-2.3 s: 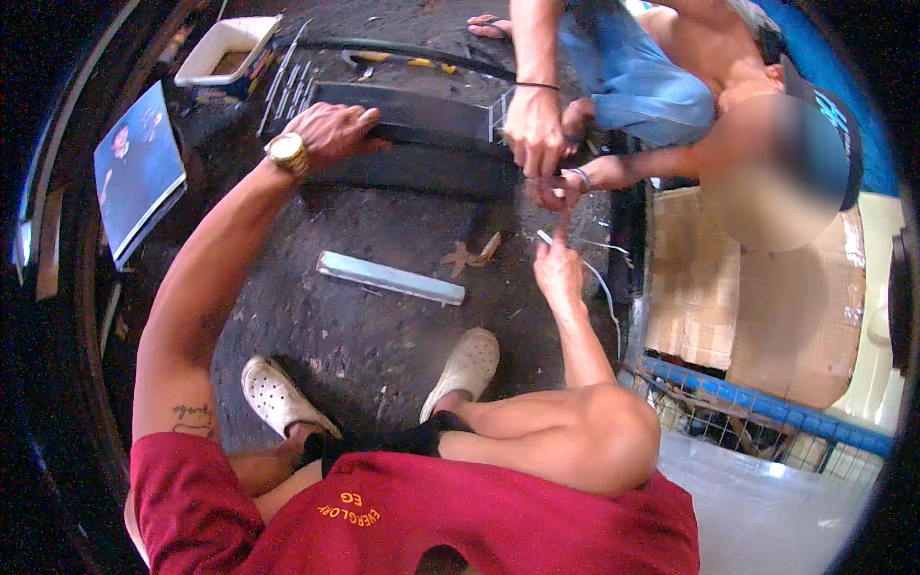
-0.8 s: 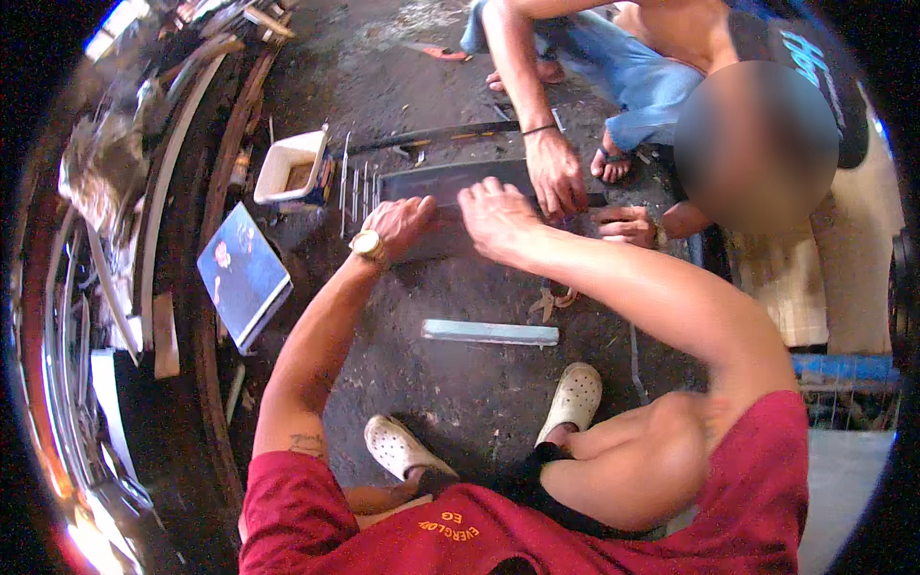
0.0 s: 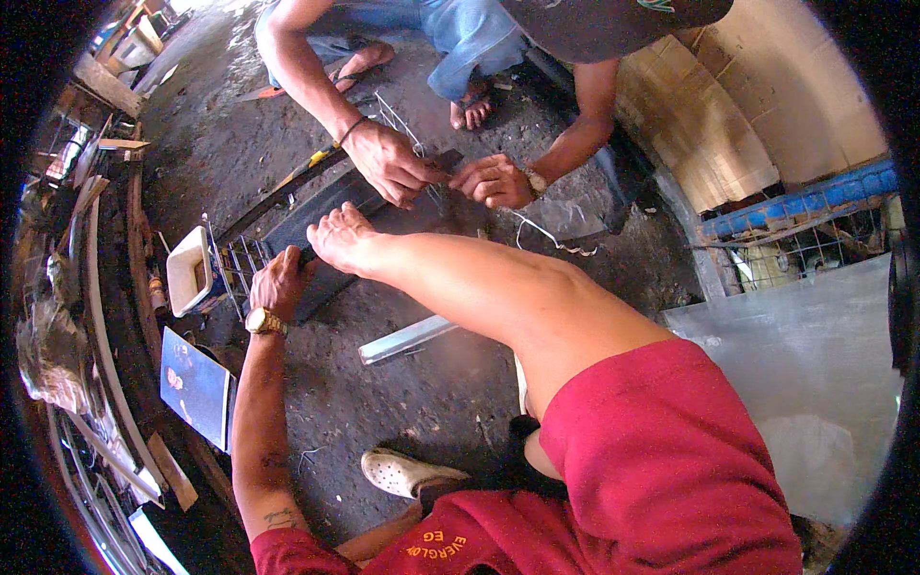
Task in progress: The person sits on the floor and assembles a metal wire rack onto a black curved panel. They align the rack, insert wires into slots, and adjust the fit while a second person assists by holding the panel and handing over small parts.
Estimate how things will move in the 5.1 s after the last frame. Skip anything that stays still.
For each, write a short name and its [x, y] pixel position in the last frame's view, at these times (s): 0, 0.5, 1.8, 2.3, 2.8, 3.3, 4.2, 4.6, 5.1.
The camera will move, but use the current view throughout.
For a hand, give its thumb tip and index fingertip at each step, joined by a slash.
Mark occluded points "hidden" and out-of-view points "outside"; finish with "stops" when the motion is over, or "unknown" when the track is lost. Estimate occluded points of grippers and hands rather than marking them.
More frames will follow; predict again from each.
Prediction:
black curved panel with wire rack: [345, 237] [340, 238] [347, 236] [332, 241] [334, 240] [333, 241] [321, 242] [323, 248] [329, 240]
left hand: [313, 263]/[293, 262] [318, 263]/[298, 260] [318, 262]/[297, 260] [319, 260]/[311, 253] [320, 262]/[312, 253] [299, 292]/[284, 277] [312, 265]/[295, 257] [308, 271]/[290, 265] [300, 275]/[283, 273]
right hand: [326, 246]/[324, 234] [334, 250]/[329, 234] [332, 257]/[331, 236] [344, 242]/[343, 230] [347, 245]/[343, 230] [342, 257]/[340, 236] [345, 252]/[341, 222] [343, 254]/[340, 228] [341, 256]/[338, 234]

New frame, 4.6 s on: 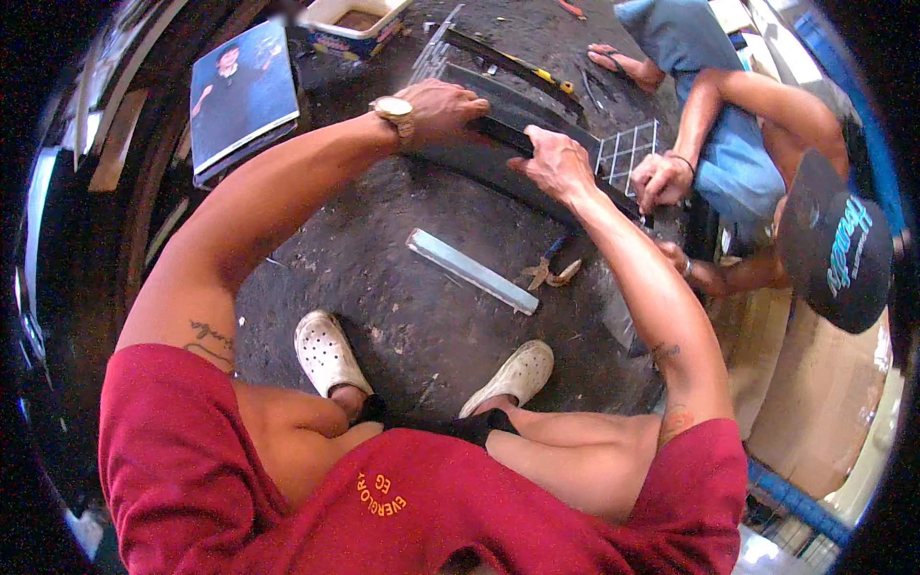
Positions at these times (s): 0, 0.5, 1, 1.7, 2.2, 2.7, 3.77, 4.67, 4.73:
black curved panel with wire rack: [510, 141] [519, 142] [529, 154] [528, 156] [520, 147] [507, 137] [509, 149] [528, 147] [527, 146]
left hand: [483, 139]/[471, 115] [472, 132]/[461, 113] [462, 131]/[451, 111] [457, 133]/[447, 111] [464, 134]/[458, 114] [476, 138]/[466, 116] [474, 127]/[472, 112] [472, 135]/[461, 111] [471, 135]/[461, 111]
right hand: [514, 162]/[532, 145] [509, 161]/[523, 146] [515, 158]/[516, 148] [512, 159]/[514, 149] [508, 160]/[517, 147] [510, 162]/[528, 146] [561, 239]/[560, 223] [531, 252]/[529, 241] [525, 256]/[522, 246]

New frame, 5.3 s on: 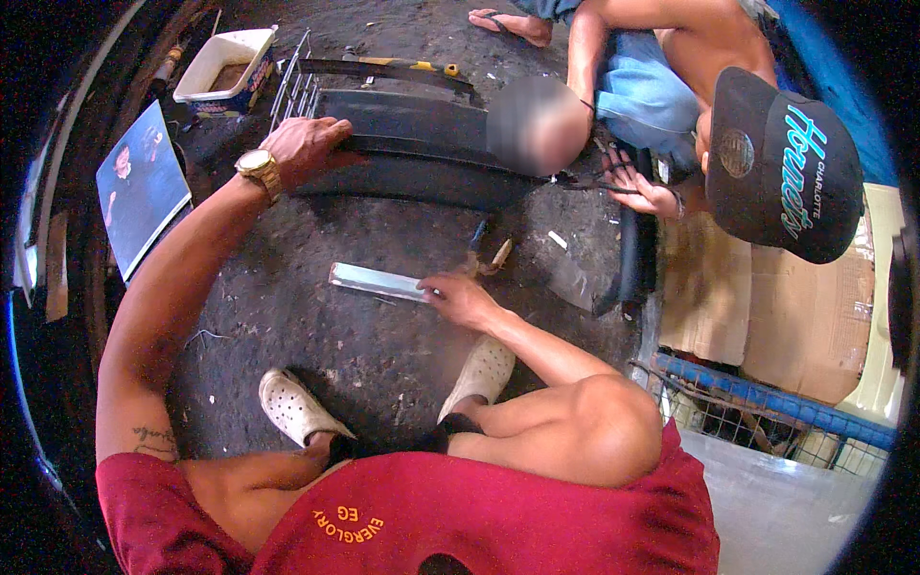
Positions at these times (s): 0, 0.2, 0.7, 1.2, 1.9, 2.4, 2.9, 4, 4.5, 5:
left hand: [358, 158]/[337, 137] [357, 158]/[335, 139] [354, 155]/[334, 136] [353, 154]/[335, 134] [355, 154]/[332, 137] [352, 156]/[328, 138] [351, 157]/[328, 138] [351, 155]/[333, 136] [347, 167]/[328, 153] [345, 163]/[316, 150]
right hand: [427, 296]/[422, 286] [428, 298]/[423, 287] [427, 299]/[424, 290] [425, 305]/[423, 297] [428, 309]/[422, 297] [425, 305]/[420, 295] [424, 306]/[420, 297] [431, 271]/[428, 249] [457, 195]/[458, 191] [457, 166]/[453, 167]

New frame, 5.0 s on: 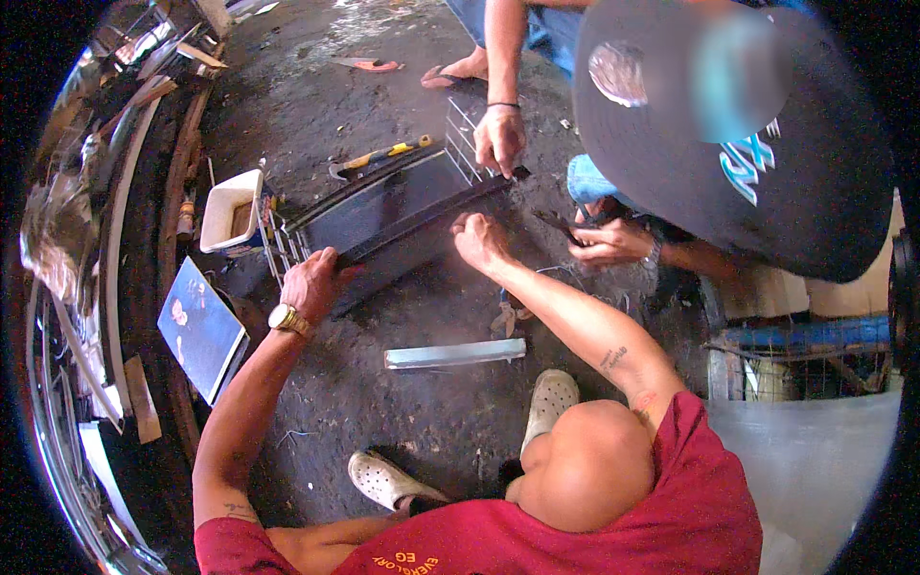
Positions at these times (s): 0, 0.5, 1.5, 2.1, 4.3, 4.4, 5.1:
black curved panel with wire rack: [400, 230] [396, 225] [380, 240] [376, 242] [372, 247] stops
left hand: [357, 269]/[330, 267] [353, 268]/[334, 264] [362, 260]/[351, 257] [357, 263]/[341, 244] [308, 299]/[292, 284] [305, 304]/[290, 290] [311, 297]/[303, 284]
right hand: [457, 232]/[456, 233] [456, 239]/[458, 236] [378, 256]/[368, 238] [392, 250]/[371, 234] [358, 276]/[359, 252] [352, 284]/[353, 259] [335, 288]/[330, 266]

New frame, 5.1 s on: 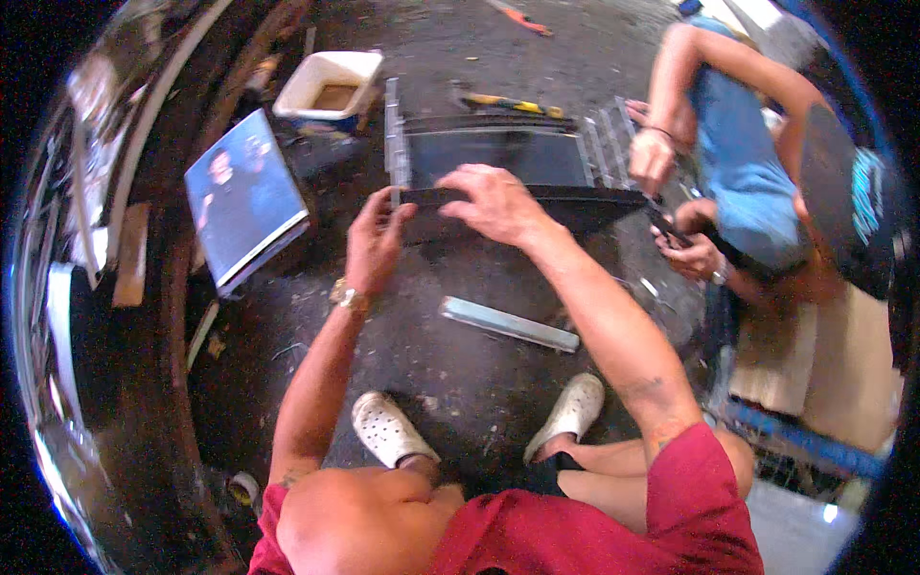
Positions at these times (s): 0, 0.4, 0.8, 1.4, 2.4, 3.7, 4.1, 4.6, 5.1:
black curved panel with wire rack: [500, 190] [511, 191] [515, 192] [507, 191] [505, 192] [488, 192] [481, 189] [484, 193] [499, 194]
left hand: [410, 209]/[402, 191] [403, 206]/[398, 191] [401, 205]/[394, 188] [401, 209]/[393, 191] [414, 212]/[403, 195] [433, 205]/[413, 191] [428, 213]/[417, 207] [430, 214]/[417, 209] [416, 219]/[408, 205]
right hand: [444, 212]/[444, 186] [441, 211]/[439, 187] [439, 210]/[438, 188] [437, 214]/[437, 190] [445, 212]/[443, 188] [468, 202]/[452, 177] [469, 203]/[452, 177] [468, 206]/[455, 181] [455, 213]/[447, 188]

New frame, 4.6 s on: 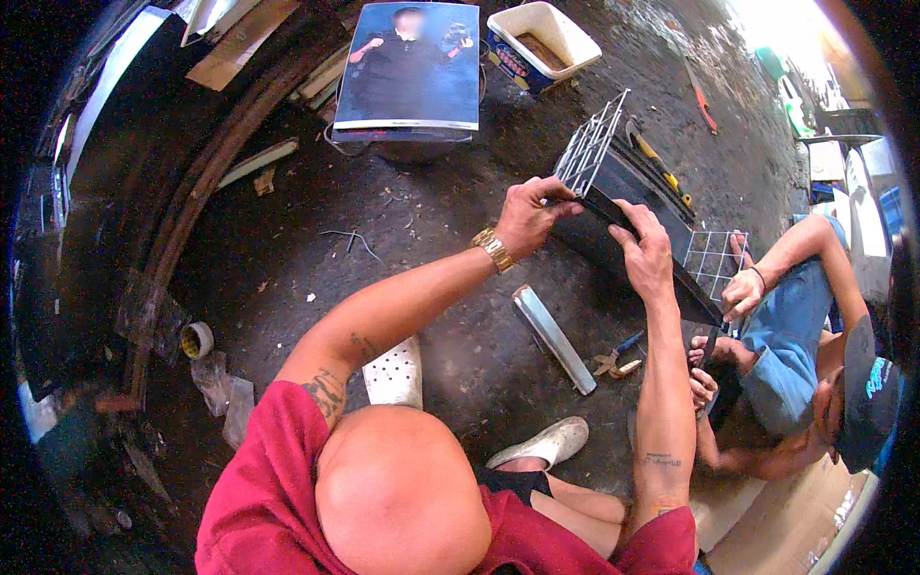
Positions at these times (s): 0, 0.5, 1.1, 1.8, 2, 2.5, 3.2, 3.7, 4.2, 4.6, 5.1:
black curved panel with wire rack: [632, 230] [639, 239] [641, 242] [640, 241] [646, 239] [649, 247] [658, 256] [645, 248] [649, 250] [649, 246] [657, 249]
left hand: [578, 212]/[569, 199] [562, 206]/[561, 190] [557, 200]/[557, 186] [557, 199]/[552, 175] [578, 202]/[597, 161] [576, 210]/[601, 193] [639, 230]/[601, 206] [696, 301]/[667, 268] [688, 292]/[667, 267] stops
right hand: [613, 229]/[617, 203] [601, 227]/[607, 203] [596, 220]/[603, 196] [596, 220]/[602, 197] [595, 220]/[600, 196] [588, 213]/[594, 195] [720, 319]/[707, 296] [699, 307]/[696, 291] [718, 322]/[708, 312] [723, 315]/[714, 308] [728, 318]/[719, 313]

